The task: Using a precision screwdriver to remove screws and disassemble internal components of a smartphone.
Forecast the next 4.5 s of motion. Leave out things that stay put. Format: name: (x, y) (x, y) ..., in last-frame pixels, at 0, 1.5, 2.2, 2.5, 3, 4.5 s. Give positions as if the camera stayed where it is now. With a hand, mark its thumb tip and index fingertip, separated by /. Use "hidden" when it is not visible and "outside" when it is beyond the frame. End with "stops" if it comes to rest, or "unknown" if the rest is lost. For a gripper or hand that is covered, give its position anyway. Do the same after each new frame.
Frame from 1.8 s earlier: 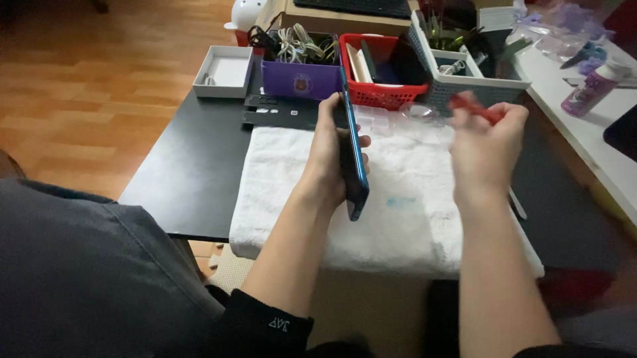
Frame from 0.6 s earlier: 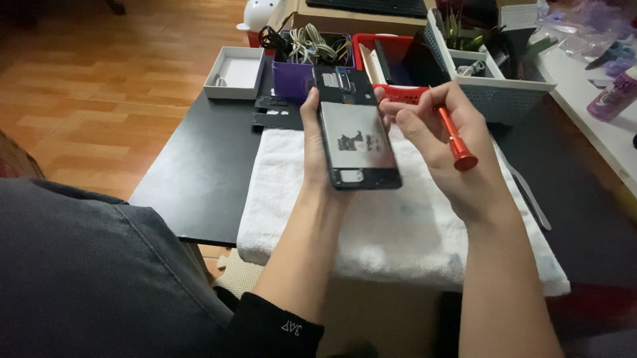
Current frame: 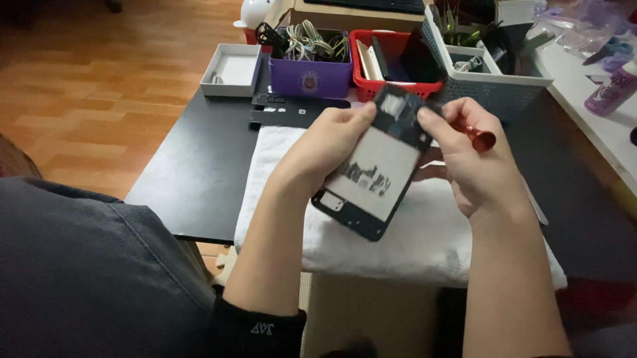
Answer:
smartphone with back cover removed: (376, 164) (362, 179) (358, 172) (358, 175) (359, 179) (361, 182)
red precision screwdriver: (470, 133) (456, 117) (429, 107) (430, 107) (432, 109) (441, 100)
left hand: (373, 104)/(382, 133) (377, 210)/(390, 164) (365, 200)/(388, 166) (373, 199)/(389, 168) (384, 211)/(374, 168) (382, 215)/(380, 168)
right hand: (424, 112)/(442, 125) (448, 113)/(487, 86) (415, 109)/(442, 69) (413, 105)/(444, 71) (426, 107)/(446, 74) (438, 100)/(463, 60)

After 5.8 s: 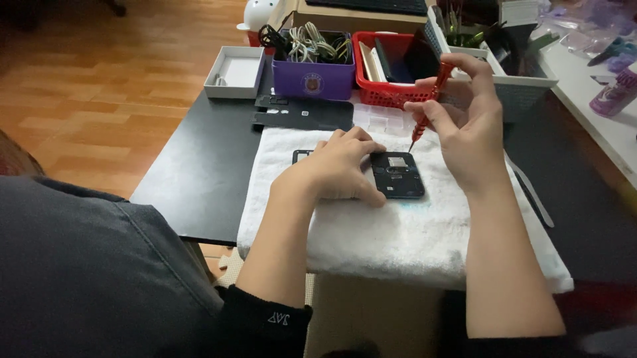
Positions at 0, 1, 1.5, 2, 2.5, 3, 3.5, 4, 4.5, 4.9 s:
left hand: (382, 204)/(385, 152) (396, 208)/(389, 156) (353, 93)/(365, 117) (323, 106)/(342, 118) (370, 205)/(345, 169) (362, 203)/(339, 174) (362, 203)/(348, 159) stops
right hand: (427, 102)/(441, 59) (423, 104)/(445, 58) (421, 105)/(452, 64) (434, 105)/(450, 64) (429, 102)/(451, 65) (421, 104)/(458, 66) (434, 104)/(447, 61) (421, 109)/(455, 62) (430, 111)/(447, 63) (423, 110)/(460, 64)

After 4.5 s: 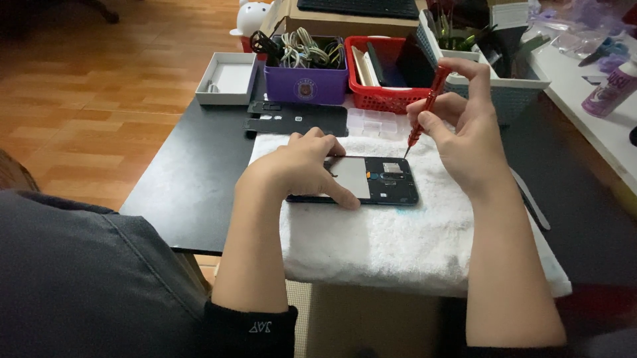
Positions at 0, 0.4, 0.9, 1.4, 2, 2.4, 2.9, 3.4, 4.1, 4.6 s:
right hand: (423, 115)/(439, 67) (416, 114)/(451, 68) (418, 116)/(442, 67) (416, 112)/(450, 67) (416, 110)/(446, 68) (418, 110)/(444, 63) (425, 110)/(439, 61) (415, 109)/(444, 63) (416, 103)/(445, 65) (425, 101)/(442, 64)

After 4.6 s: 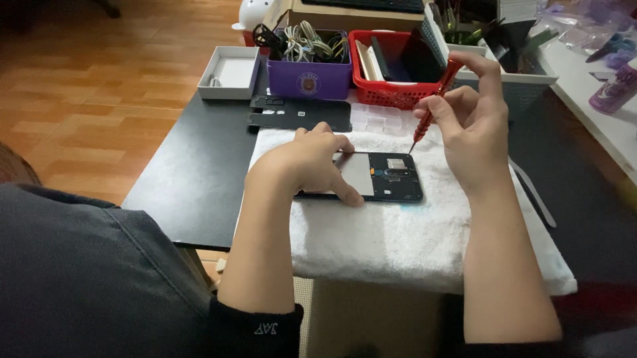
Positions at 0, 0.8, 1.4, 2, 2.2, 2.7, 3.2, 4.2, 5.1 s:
left hand: (361, 206)/(350, 162) (361, 206)/(348, 168) (359, 206)/(351, 163) (360, 206)/(350, 164) (360, 206)/(351, 160) (361, 207)/(351, 162) (363, 213)/(352, 159) (352, 217)/(345, 175) (355, 196)/(365, 142)
right hand: (431, 96)/(449, 57) (422, 106)/(456, 59) (435, 106)/(450, 57) (428, 105)/(450, 55) (434, 105)/(450, 53) (418, 108)/(446, 59) (424, 113)/(441, 63) (423, 120)/(444, 58) (421, 115)/(441, 52)

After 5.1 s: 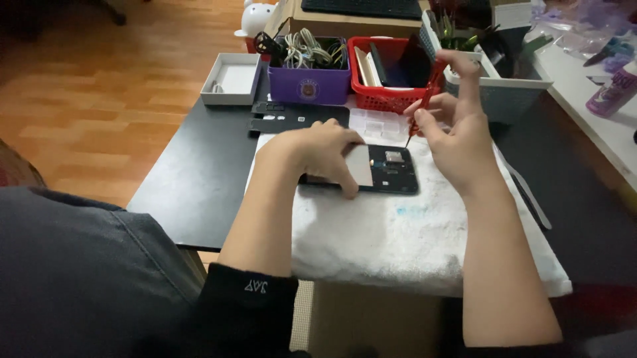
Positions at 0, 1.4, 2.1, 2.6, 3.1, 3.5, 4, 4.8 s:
red precision screwdriver: (426, 98) (425, 102) (427, 101) (428, 101) (426, 102) (428, 101) (428, 101) (438, 108)
right hand: (418, 118)/(436, 56) (413, 107)/(441, 61) (423, 109)/(441, 59) (420, 110)/(444, 60) (414, 110)/(441, 62) (426, 110)/(441, 59) (422, 115)/(443, 58) (432, 108)/(456, 63)

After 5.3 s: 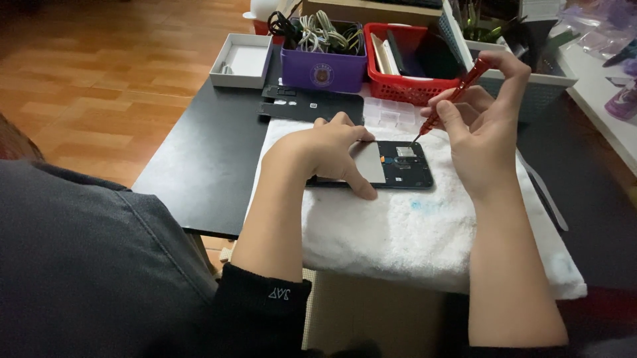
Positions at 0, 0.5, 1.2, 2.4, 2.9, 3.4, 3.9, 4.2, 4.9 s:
red precision screwdriver: (452, 99) (435, 98) (441, 96) stops
right hand: (441, 106)/(476, 62) (416, 108)/(453, 56) (425, 100)/(462, 55) (423, 106)/(461, 52) (428, 106)/(461, 50) (437, 105)/(460, 48) (424, 105)/(463, 53) stops

